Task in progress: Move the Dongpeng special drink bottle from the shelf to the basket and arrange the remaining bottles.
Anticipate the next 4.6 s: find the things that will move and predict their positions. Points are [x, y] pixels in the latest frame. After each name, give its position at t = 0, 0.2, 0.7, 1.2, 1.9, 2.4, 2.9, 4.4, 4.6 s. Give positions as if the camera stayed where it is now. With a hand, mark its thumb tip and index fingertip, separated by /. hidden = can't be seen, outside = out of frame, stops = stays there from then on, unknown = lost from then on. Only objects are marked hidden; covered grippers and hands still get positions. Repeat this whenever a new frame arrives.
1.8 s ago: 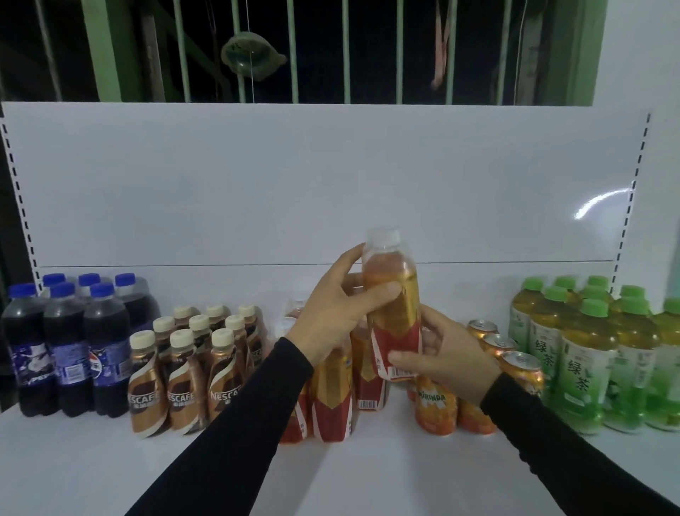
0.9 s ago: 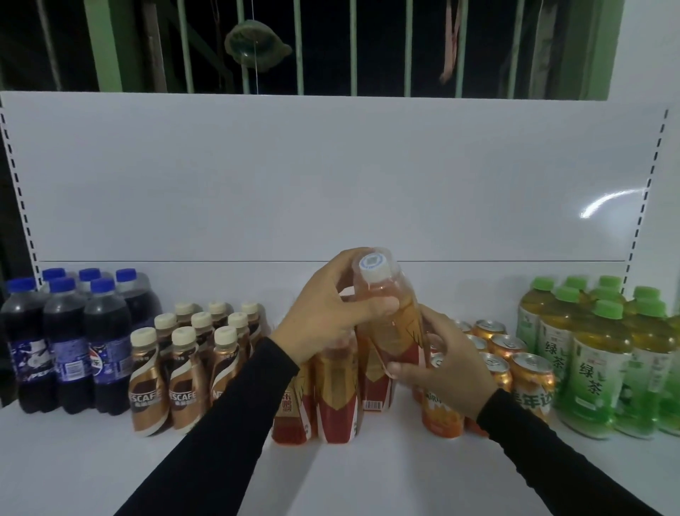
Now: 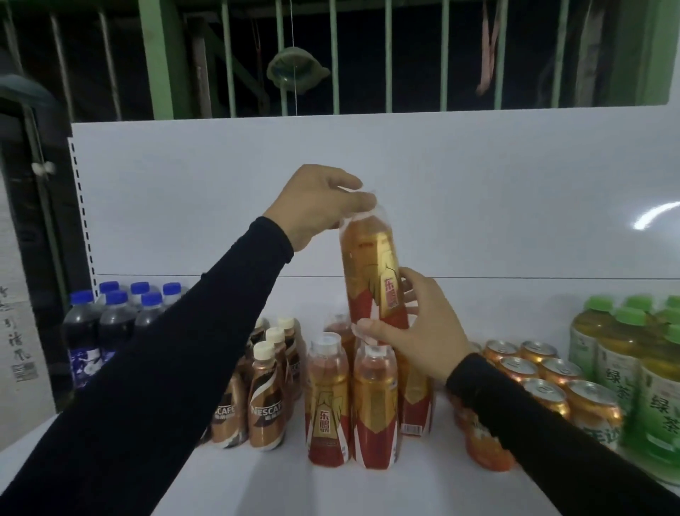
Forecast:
gold and red Dongpeng drink bottle: [372, 271] [339, 254] [322, 284] [333, 322] [336, 334] stops
gold and red Dongpeng drink bottle: hidden [373, 328] [373, 328] [373, 328] [373, 328] [373, 328] [373, 328] [434, 349] [441, 374]
left hand: [373, 199]/[363, 188] [341, 187]/[336, 173] [325, 232]/[331, 217] [332, 294]/[345, 277] [329, 332]/[339, 313] [343, 308]/[351, 295] [380, 330]/[377, 316] [427, 259]/[417, 249] [424, 313]/[419, 303]
right hand: [360, 322]/[389, 269] [379, 327]/[395, 281] [392, 325]/[402, 300] [382, 328]/[397, 305] [382, 330]/[395, 306] [388, 322]/[397, 299] [414, 332]/[418, 308] [432, 391]/[436, 349] [440, 408]/[436, 380]

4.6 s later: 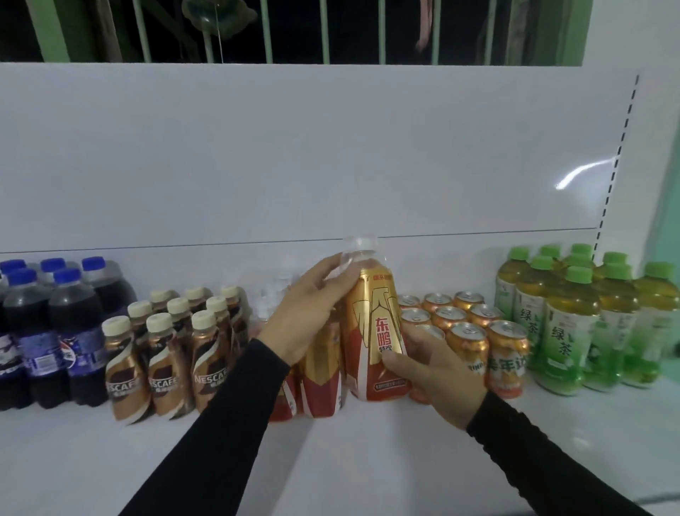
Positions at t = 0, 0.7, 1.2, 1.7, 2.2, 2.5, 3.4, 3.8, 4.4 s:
gold and red Dongpeng drink bottle: [372, 322] [377, 364] [384, 382] [387, 376] [383, 371] [383, 369] [377, 359] [391, 339] [411, 311]
left hand: [356, 267]/[356, 260] [374, 327]/[359, 305] [368, 340]/[367, 330] [367, 331]/[371, 327] [378, 332]/[363, 321] [372, 326]/[374, 321] [369, 310]/[361, 307] [364, 307]/[371, 303] [400, 284]/[377, 278]
right hand: [372, 353]/[372, 330] [374, 411]/[385, 361] [400, 406]/[383, 380] [402, 411]/[387, 378] [373, 415]/[389, 369] [404, 407]/[385, 373] [389, 395]/[384, 358] [410, 374]/[397, 347] [411, 395]/[438, 301]

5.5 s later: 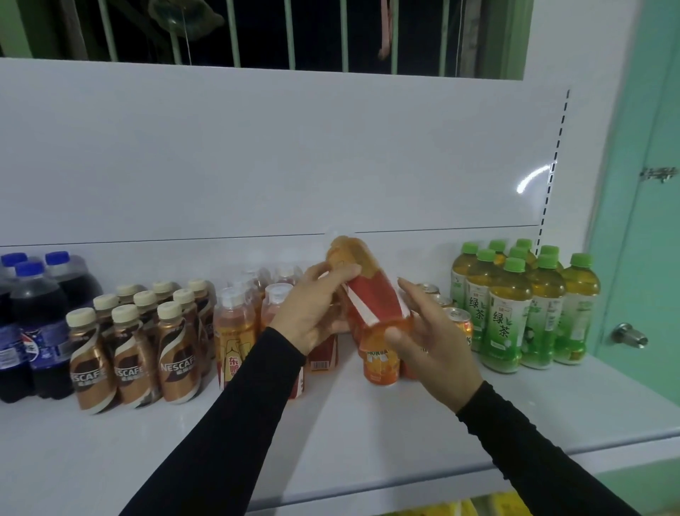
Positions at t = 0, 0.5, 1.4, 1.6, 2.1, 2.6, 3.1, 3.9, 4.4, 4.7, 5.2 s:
gold and red Dongpeng drink bottle: [365, 289] [368, 329] [355, 344] [357, 331] [339, 281] [287, 209] [279, 251] [280, 283] [281, 283] hidden hidden
gold and red Dongpeng drink bottle: [323, 352] [323, 352] [323, 352] [323, 352] [323, 352] [323, 352] [323, 352] [323, 352] [323, 352] [323, 352] [311, 293]
left hand: [364, 269]/[354, 267] [375, 310]/[357, 266] [352, 316]/[344, 279] [359, 287]/[342, 259] [340, 215]/[332, 199] [284, 150]/[286, 137] [280, 202]/[284, 192] [285, 283]/[288, 269] [286, 280]/[290, 269] [321, 277]/[316, 262] [331, 278]/[318, 269]
right hand: [379, 325]/[390, 281] [366, 374]/[369, 332] [346, 389]/[370, 337] [343, 379]/[376, 332] [332, 335]/[351, 291] [337, 315]/[358, 281] [334, 324]/[359, 293] [335, 326]/[358, 293] [335, 327]/[358, 293] [335, 326]/[359, 294] [339, 308]/[355, 288]

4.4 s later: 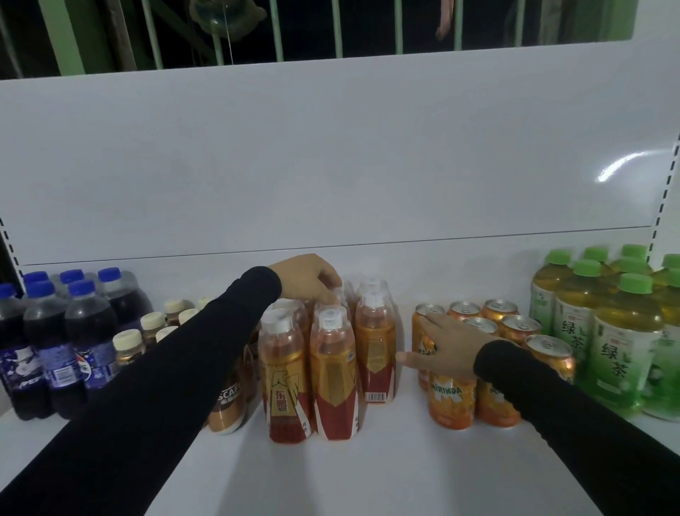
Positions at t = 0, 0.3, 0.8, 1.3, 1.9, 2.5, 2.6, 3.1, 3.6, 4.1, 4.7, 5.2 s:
gold and red Dongpeng drink bottle: [375, 348] [375, 348] [376, 344] [393, 327] [423, 387] [429, 395] [430, 395] [425, 377] [416, 376] [423, 371] [421, 360] [417, 354]
left hand: [336, 299]/[340, 286] [377, 297]/[370, 277] [389, 299]/[372, 286] [399, 262]/[395, 242] [429, 337]/[398, 302] [419, 349]/[415, 332] [420, 348]/[416, 331] [429, 326]/[399, 306] [433, 327]/[398, 308] [409, 325]/[409, 326] [408, 317]/[408, 312] [419, 317]/[392, 301]
right hand: [395, 356]/[418, 313] [395, 355]/[419, 313] [399, 335]/[416, 308] [408, 345]/[420, 305] [402, 429]/[431, 376] [418, 495]/[449, 380] [418, 500]/[450, 380] [425, 440]/[441, 378] [403, 445]/[425, 391] [442, 425]/[427, 379] [441, 421]/[425, 375] [404, 414]/[425, 375]

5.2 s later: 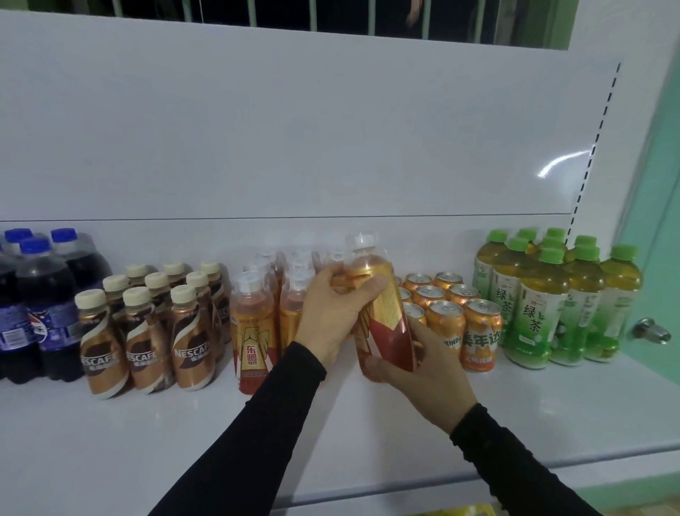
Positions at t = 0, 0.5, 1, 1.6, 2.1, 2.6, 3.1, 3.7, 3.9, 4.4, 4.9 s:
gold and red Dongpeng drink bottle: [377, 310] [368, 308] [370, 295] [382, 250] [395, 246] [386, 246] [386, 282] [369, 285] [367, 288] [358, 280] [342, 307]
left hand: [381, 275]/[357, 263] [366, 273]/[350, 268] [342, 253]/[349, 255] [376, 221]/[344, 213] [383, 215]/[370, 228] [388, 230]/[352, 208] [399, 272]/[394, 226] [379, 240]/[373, 212] [375, 230]/[368, 211] [368, 229]/[359, 217] [348, 273]/[344, 256]
right hand: [364, 356]/[383, 324] [372, 348]/[373, 312] [377, 333]/[378, 306] [374, 314]/[401, 246] [379, 294]/[409, 239] [384, 305]/[406, 245] [379, 327]/[390, 277] [370, 330]/[371, 289] [365, 325]/[369, 290] [375, 291]/[387, 256] [374, 305]/[384, 281]

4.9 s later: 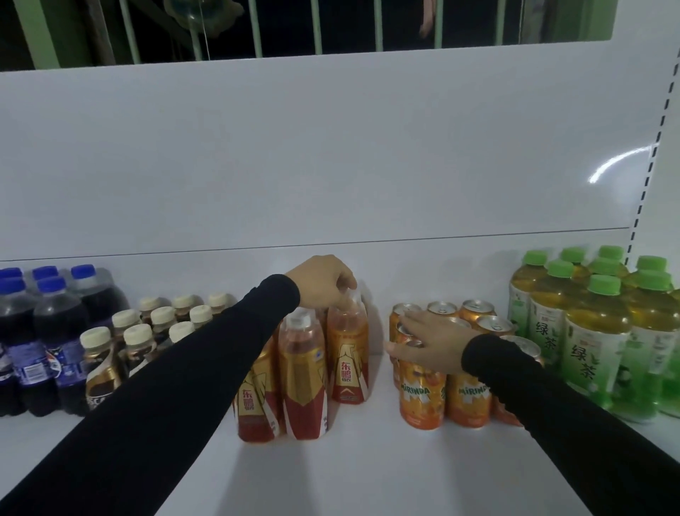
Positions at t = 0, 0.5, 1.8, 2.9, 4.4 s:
gold and red Dongpeng drink bottle: hidden hidden [276, 297] [301, 230] [354, 306]
left hand: [355, 306]/[353, 287] [351, 297]/[352, 283] [286, 294]/[269, 298] [273, 162]/[264, 166] [332, 264]/[331, 262]
right hand: [384, 343]/[399, 313] [383, 346]/[399, 314] [383, 345]/[398, 315] [329, 291]/[348, 248] [359, 355]/[359, 329]

